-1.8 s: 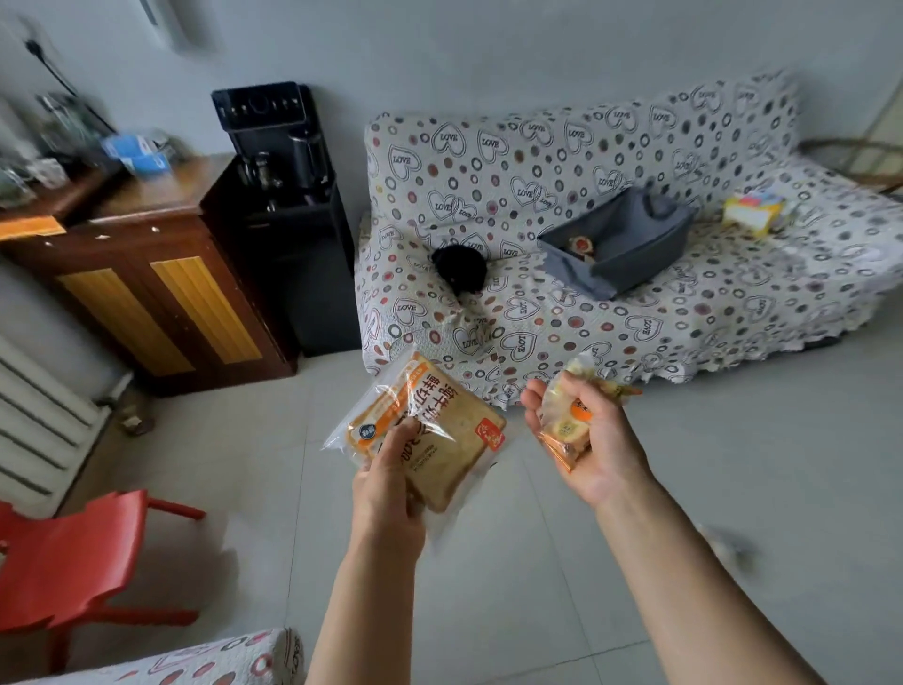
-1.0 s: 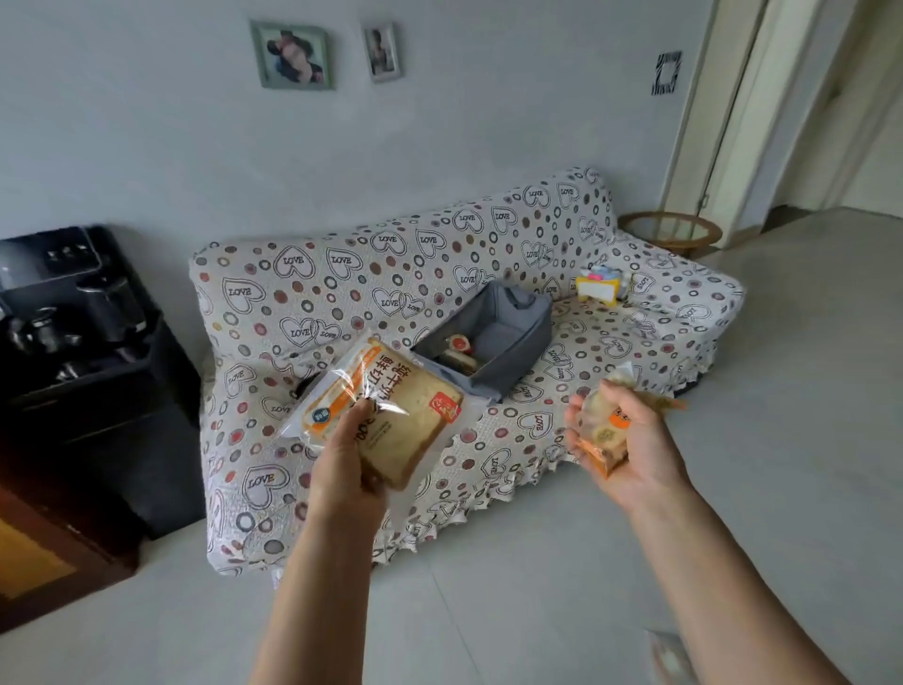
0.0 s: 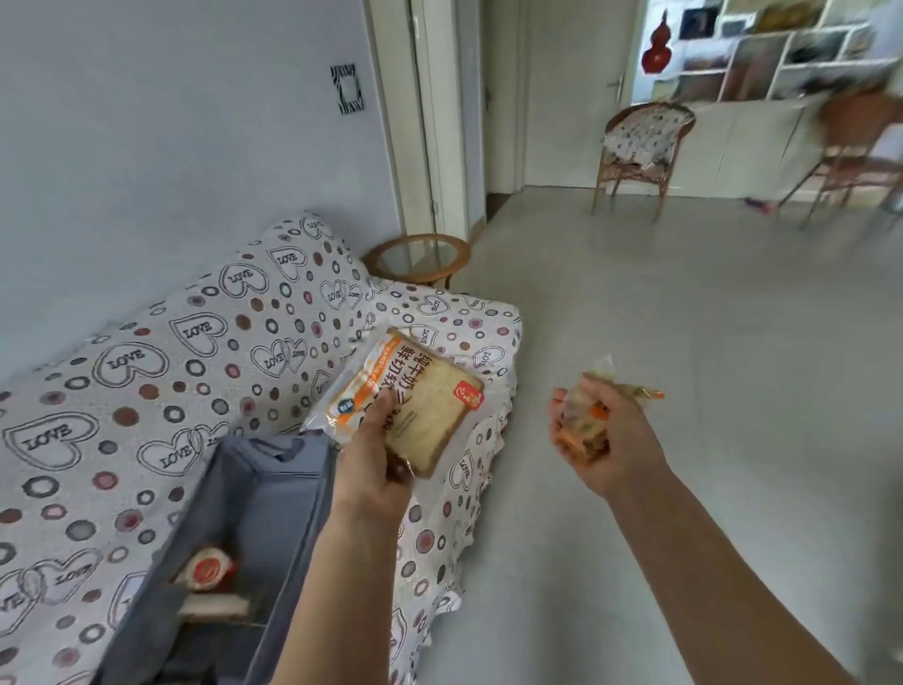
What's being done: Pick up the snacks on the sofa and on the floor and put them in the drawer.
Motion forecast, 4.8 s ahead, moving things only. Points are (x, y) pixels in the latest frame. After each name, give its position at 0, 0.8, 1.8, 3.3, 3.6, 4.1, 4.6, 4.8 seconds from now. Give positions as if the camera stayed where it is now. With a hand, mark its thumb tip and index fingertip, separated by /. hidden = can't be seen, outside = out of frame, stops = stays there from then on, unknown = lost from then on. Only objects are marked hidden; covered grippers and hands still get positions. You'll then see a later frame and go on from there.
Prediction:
bagged toast slice: (406, 400) (687, 235) outside outside outside stops
bunch of small orange and clear snack packets: (590, 418) (797, 302) outside outside outside stops
left hand: (400, 394)/(402, 393) (688, 218)/(687, 222) outside outside outside outside outside outside
right hand: (571, 380)/(573, 383) (806, 257)/(793, 261) outside outside outside outside outside outside

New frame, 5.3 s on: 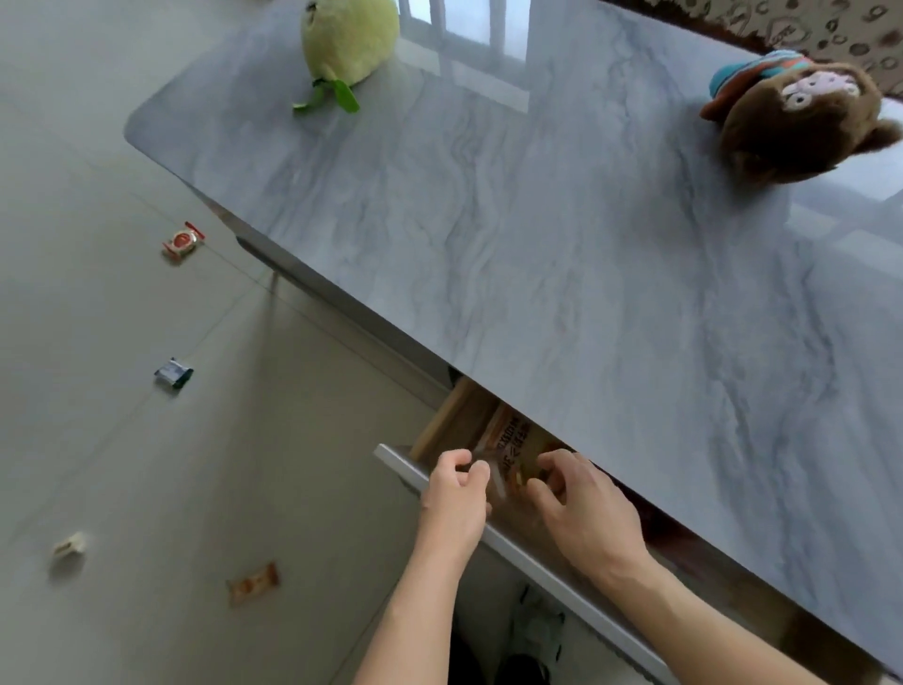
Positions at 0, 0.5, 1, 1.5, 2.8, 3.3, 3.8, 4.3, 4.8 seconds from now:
orange wrapped biscuit: (254, 583) (254, 583) (254, 583) (254, 583) (95, 454) (98, 438) (136, 407) (164, 339) (182, 278)
small cream wrapped candy: (69, 545) (69, 545) (69, 545) (69, 545) (69, 545) (69, 545) (69, 541) (134, 394) (143, 366)
left hand: (478, 459)/(470, 447) (310, 526)/(316, 511) (85, 646)/(95, 638) (109, 651)/(111, 648) (20, 547)/(28, 539) (32, 553)/(15, 561) (81, 535)/(67, 545) (134, 386)/(131, 393) (181, 371)/(155, 379)
right hand: (527, 471)/(536, 448) (382, 497)/(374, 495) (150, 609)/(147, 603) (211, 605)/(211, 581) (80, 471)/(88, 455) (86, 451)/(91, 439) (127, 418)/(130, 407) (154, 348)/(160, 340) (173, 289)/(181, 280)

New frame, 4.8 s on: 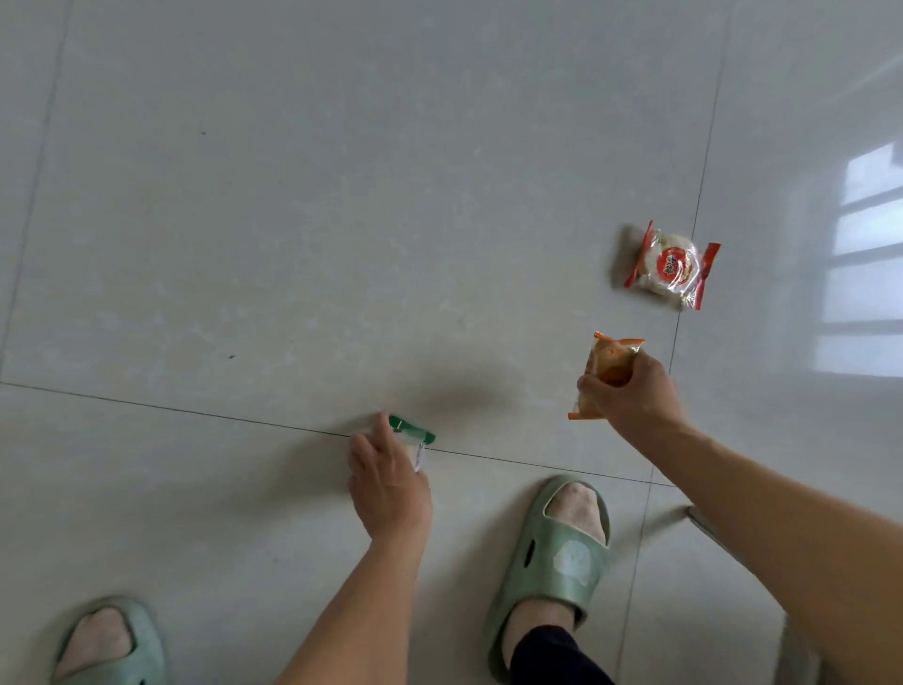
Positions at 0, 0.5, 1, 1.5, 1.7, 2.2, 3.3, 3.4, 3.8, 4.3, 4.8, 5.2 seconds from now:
orange wrapped biscuit: (610, 369) (656, 279) (637, 272) (544, 316) (486, 319) outside hidden hidden hidden hidden hidden hidden
small cream wrapped candy: (392, 405) (449, 367) (482, 330) (398, 332) (282, 304) outside hidden hidden hidden hidden hidden hidden
green and white snack packet: (409, 439) (458, 363) (494, 333) (429, 337) (351, 311) (225, 460) outside outside outside outside stops
round rice cracker in red-trimmed wrapper: (672, 266) (672, 266) (620, 288) (514, 346) (444, 355) outside hidden hidden hidden hidden hidden hidden
left hand: (417, 463)/(379, 416) (470, 380)/(450, 339) (517, 336)/(497, 316) (441, 341)/(417, 311) (343, 323)/(318, 281) outside/(10, 555) unknown
right hand: (580, 379)/(603, 370) (636, 287)/(670, 284) (618, 304)/(649, 265) (502, 350)/(531, 327) (419, 356)/(458, 329) outside unknown

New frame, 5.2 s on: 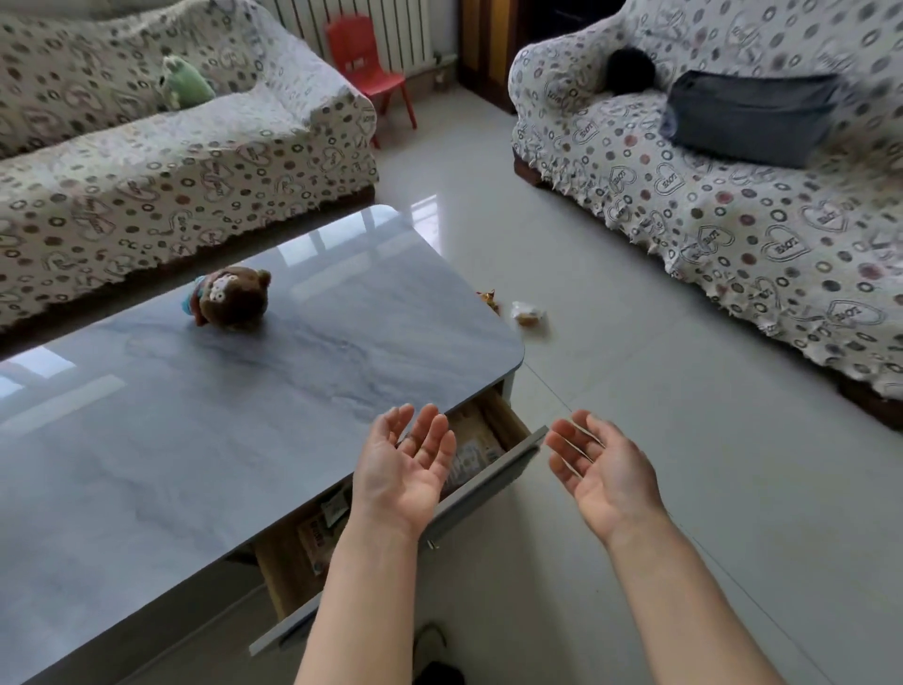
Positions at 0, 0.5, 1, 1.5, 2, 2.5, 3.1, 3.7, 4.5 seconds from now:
red-orange patterned snack bag: (487, 301) (487, 301) (487, 301) (487, 301) (487, 301) (487, 301) (487, 301) (489, 309) (485, 258)
golden bun in clear wrapper: (526, 315) (526, 315) (526, 315) (526, 315) (526, 315) (526, 315) (526, 315) (524, 310) (516, 244)
left hand: (406, 410)/(421, 406) (438, 231)/(450, 231) (556, 119)/(568, 114) (550, 83)/(560, 79) (498, 114)/(502, 111) (485, 197)/(487, 195) (490, 289)/(488, 293) (494, 309)/(478, 312) (494, 250)/(486, 259)
right hand: (583, 420)/(571, 418) (629, 233)/(621, 227) (744, 119)/(736, 113) (707, 75)/(703, 71) (577, 93)/(571, 93) (513, 192)/(511, 194) (524, 302)/(522, 292) (524, 310)/(524, 296) (515, 239)/(511, 247)

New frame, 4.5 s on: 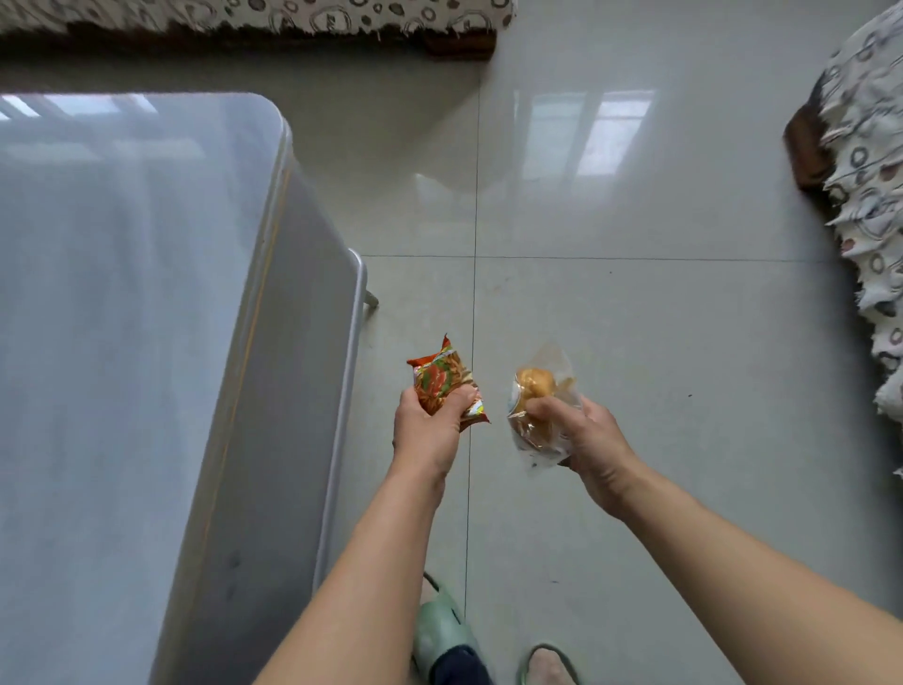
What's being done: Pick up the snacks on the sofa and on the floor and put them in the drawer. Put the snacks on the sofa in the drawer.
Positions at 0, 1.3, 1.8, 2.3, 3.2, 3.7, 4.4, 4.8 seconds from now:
red-orange patterned snack bag: (446, 383) outside hidden hidden hidden hidden hidden hidden
golden bun in clear wrapper: (542, 405) outside hidden hidden hidden hidden hidden hidden
left hand: (471, 386)/(450, 383) outside outside unknown
right hand: (530, 409)/(524, 401) outside outside unknown

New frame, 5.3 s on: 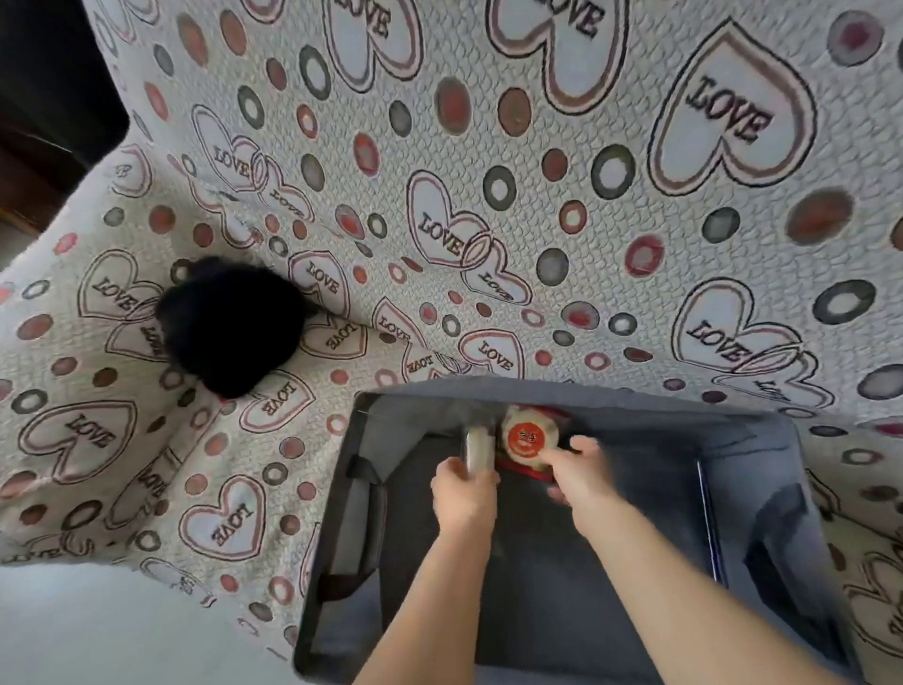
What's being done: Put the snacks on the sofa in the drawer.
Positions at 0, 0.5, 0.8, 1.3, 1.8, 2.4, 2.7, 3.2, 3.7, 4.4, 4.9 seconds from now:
long pale cake in clear wrapper: (480, 449) (471, 456) (471, 499) outside hidden hidden hidden hidden hidden hidden hidden
round rice cracker in red-trimmed wrapper: (529, 438) (524, 455) (560, 491) outside hidden hidden hidden hidden hidden hidden hidden
left hand: (491, 469)/(475, 464) (480, 487)/(462, 472) (493, 493)/(472, 504) outside unknown
right hand: (540, 450)/(565, 436) (516, 450)/(532, 449) (564, 484)/(572, 486) outside unknown

